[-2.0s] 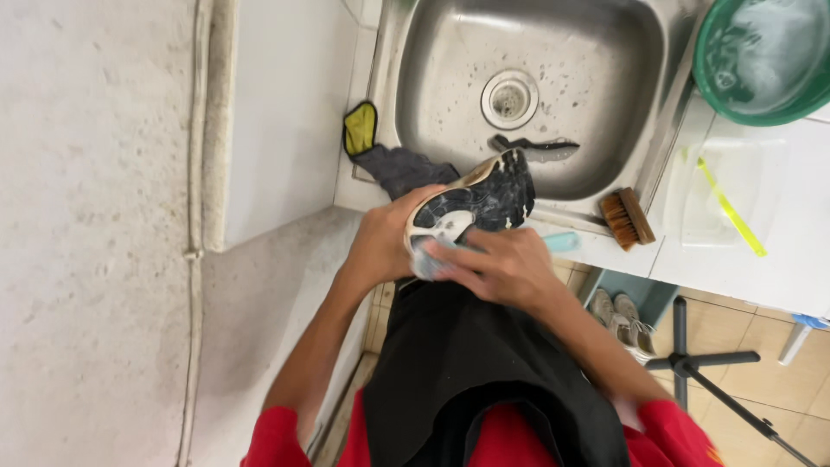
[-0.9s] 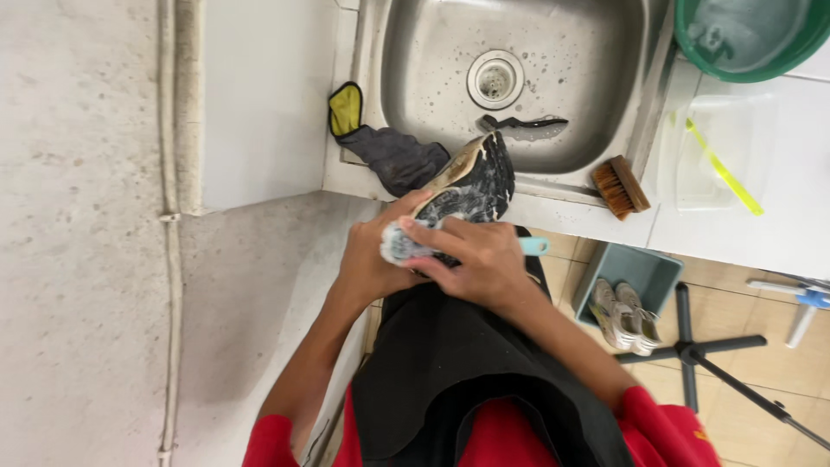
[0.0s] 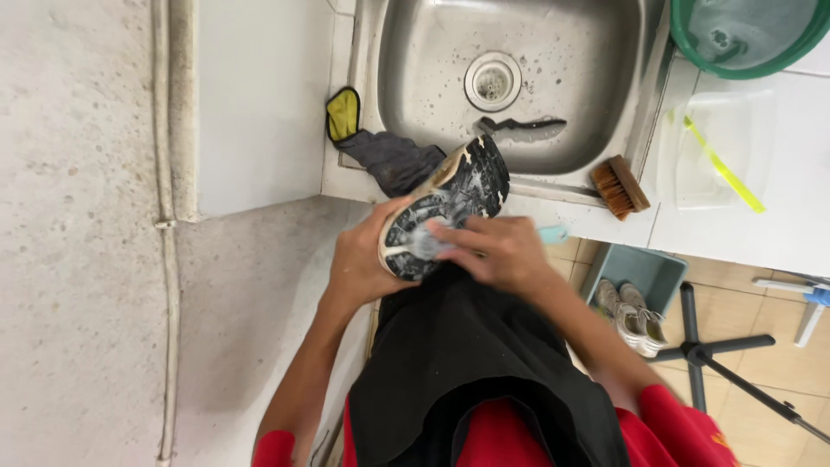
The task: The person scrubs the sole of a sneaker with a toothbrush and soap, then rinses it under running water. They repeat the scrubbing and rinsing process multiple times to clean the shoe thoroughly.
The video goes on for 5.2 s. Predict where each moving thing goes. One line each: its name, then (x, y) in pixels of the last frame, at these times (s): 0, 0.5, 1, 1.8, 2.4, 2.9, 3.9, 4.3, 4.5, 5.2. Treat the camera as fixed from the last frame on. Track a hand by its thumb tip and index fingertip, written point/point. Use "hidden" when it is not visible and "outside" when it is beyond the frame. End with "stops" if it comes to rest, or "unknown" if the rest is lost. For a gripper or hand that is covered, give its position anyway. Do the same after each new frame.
sneaker with black and white sole: (446, 208) (441, 203) (433, 213) (438, 194) (470, 187) (456, 202) (413, 214) (407, 211) (412, 212) (401, 223)
light blue scrub brush: (488, 239) (463, 248) (495, 212) (577, 180) (728, 86) (552, 185) (505, 210) (516, 197) (533, 190) (472, 200)
left hand: (427, 274)/(410, 201) (420, 271)/(405, 197) (415, 268)/(410, 207) (416, 256)/(391, 183) (438, 232)/(415, 168) (435, 261)/(420, 184) (390, 279)/(360, 212) (382, 273)/(355, 208) (384, 278)/(357, 212) (389, 290)/(351, 227)
right hand: (440, 252)/(436, 237) (418, 260)/(423, 234) (436, 202)/(441, 182) (538, 167)/(551, 152) (714, 25)/(729, 23) (500, 170)/(508, 157) (461, 216)/(471, 205) (474, 197)/(483, 185) (492, 187)/(500, 171) (422, 216)/(420, 197)

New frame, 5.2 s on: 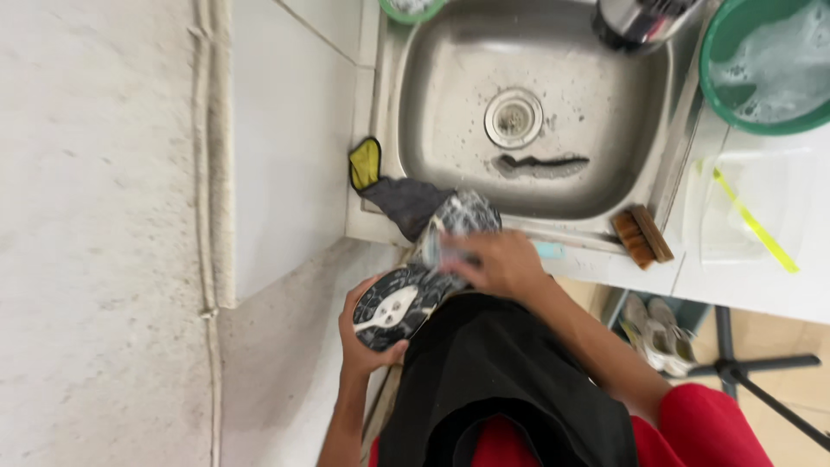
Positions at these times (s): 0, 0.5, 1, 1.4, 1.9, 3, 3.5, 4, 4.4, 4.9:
sneaker with black and white sole: (423, 274) (404, 299) (417, 298) (414, 297) (414, 304) (419, 279) (421, 275) (420, 274) (451, 262) (518, 223)
light blue scrub brush: (493, 249) (502, 252) (522, 226) (524, 241) (510, 269) (500, 230) (496, 228) (553, 185) (582, 176) (590, 180)
black toothbrush-style brush: (543, 162) (543, 162) (543, 162) (543, 162) (543, 162) (543, 162) (543, 162) (543, 162) (543, 162) (574, 153)
left hand: (411, 341)/(375, 277) (377, 360)/(354, 303) (391, 365)/(362, 303) (393, 366)/(354, 305) (386, 368)/(353, 321) (361, 318)/(378, 291) (365, 313)/(389, 292) (351, 312)/(374, 288) (451, 307)/(425, 229) (536, 262)/(513, 176)
right hand: (443, 265)/(442, 244) (452, 264)/(446, 248) (472, 227)/(481, 208) (478, 241)/(479, 222) (472, 296)/(469, 277) (462, 252)/(463, 229) (458, 238)/(463, 216) (518, 173)/(524, 153) (537, 170)/(527, 154) (575, 160)/(566, 152)

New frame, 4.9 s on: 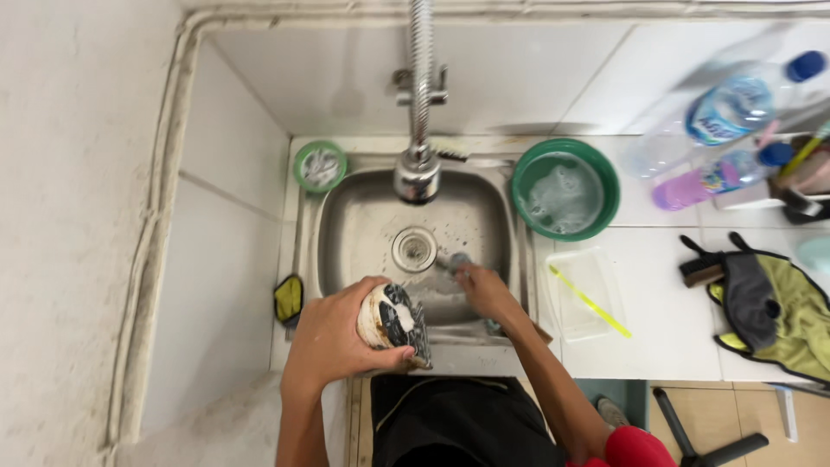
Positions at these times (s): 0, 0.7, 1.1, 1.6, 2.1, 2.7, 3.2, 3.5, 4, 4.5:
sneaker with black and white sole: (396, 324) (399, 311) (378, 322) (357, 337) (353, 337) (354, 350) (356, 351) (357, 354) (343, 359) (341, 355)
black toothbrush-style brush: (459, 271) (549, 205) (403, 287) (370, 341) (375, 340) (385, 348) (384, 348) (402, 344) (366, 361) (354, 353)
left hand: (411, 353)/(390, 289) (400, 348)/(392, 270) (372, 366)/(378, 285) (353, 390)/(356, 306) (350, 388)/(347, 305) (348, 399)/(346, 320) (351, 396)/(345, 321) (346, 402)/(341, 323) (342, 412)/(333, 335) (341, 408)/(328, 327)
right hand: (459, 276)/(454, 271) (546, 206)/(551, 208) (427, 276)/(434, 289) (381, 341)/(357, 340) (384, 343)/(347, 340) (382, 354)/(362, 357) (396, 353)/(367, 354) (419, 341)/(383, 335) (368, 367)/(347, 368) (355, 355)/(325, 358)

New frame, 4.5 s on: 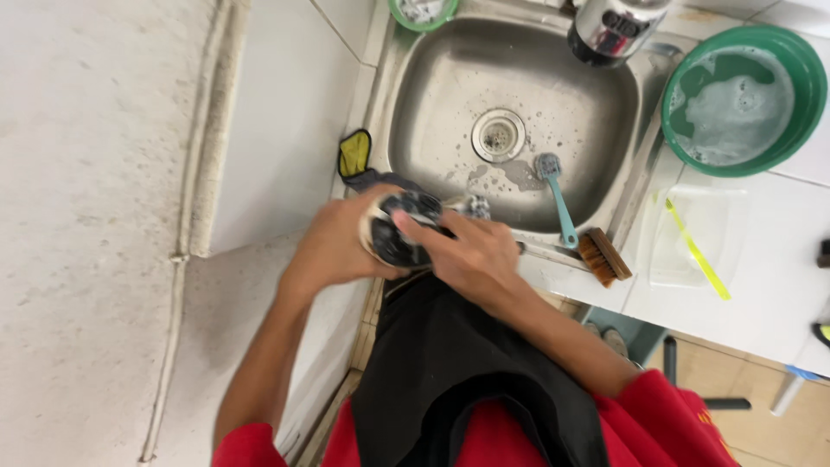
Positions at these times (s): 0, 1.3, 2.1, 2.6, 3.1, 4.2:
sneaker with black and white sole: (418, 227) (448, 235) (440, 240) (432, 259) (436, 271) (431, 259)
black toothbrush-style brush: (456, 233) (499, 264) (505, 264) (512, 240) (491, 260) (473, 274)
left hand: (408, 280)/(409, 193) (437, 287)/(444, 202) (425, 286)/(430, 204) (411, 304)/(421, 219) (420, 315)/(426, 237) (415, 303)/(422, 229)
right hand: (432, 231)/(400, 226) (466, 264)/(440, 262) (474, 253)/(475, 248) (497, 233)/(492, 225) (480, 220)/(479, 252) (438, 271)/(437, 278)

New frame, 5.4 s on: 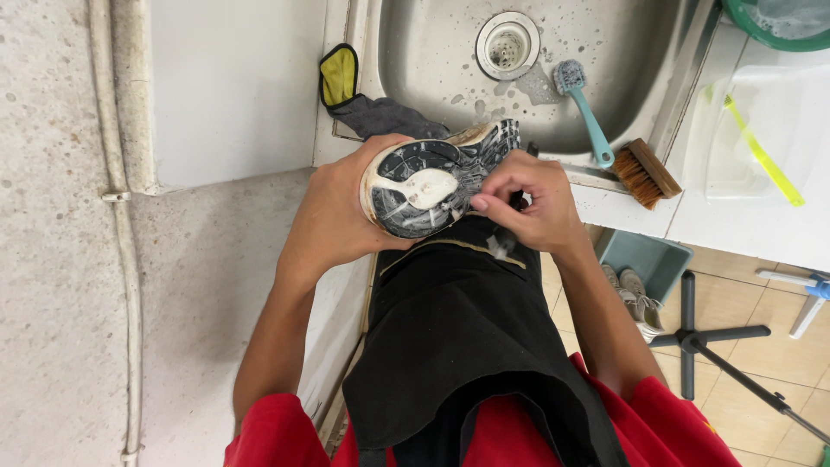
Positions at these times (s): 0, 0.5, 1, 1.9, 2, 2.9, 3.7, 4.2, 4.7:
black toothbrush-style brush: (516, 201) (505, 199) (504, 218) (516, 195) (517, 205) (506, 201) (505, 191) (506, 207) (499, 211)
right hand: (470, 197)/(479, 202) (445, 207)/(443, 210) (459, 225)/(465, 222) (476, 171)/(487, 190) (467, 208)/(465, 205) (452, 207)/(460, 211) (453, 200)/(459, 211) (457, 217)/(457, 210) (452, 221)/(456, 222)

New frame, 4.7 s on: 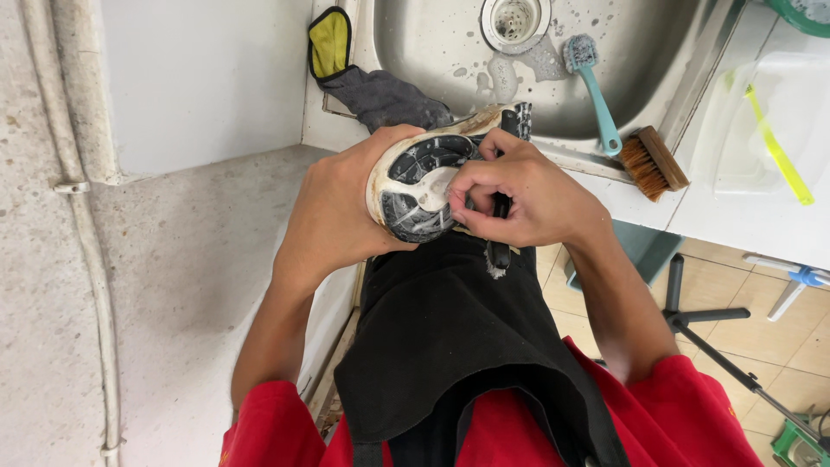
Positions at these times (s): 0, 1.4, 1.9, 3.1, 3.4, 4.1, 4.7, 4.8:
sneaker with black and white sole: (441, 176) (444, 167) (449, 167) (462, 173) (461, 168) (455, 164) (468, 174) (469, 175)
black toothbrush-style brush: (502, 204) (506, 206) (534, 181) (548, 166) (547, 164) (544, 197) (554, 218) (555, 219)
left hand: (428, 233)/(425, 138) (422, 227)/(417, 134) (431, 229)/(426, 136) (444, 237)/(446, 134) (441, 234)/(445, 127) (435, 226)/(432, 130) (443, 232)/(444, 139) (447, 234)/(447, 138)
right hand: (451, 213)/(455, 214) (475, 195)/(466, 195) (461, 197)/(467, 194) (467, 216)/(506, 213) (467, 221)/(504, 204) (480, 202)/(481, 189) (487, 191)/(495, 210) (494, 191)/(497, 214)

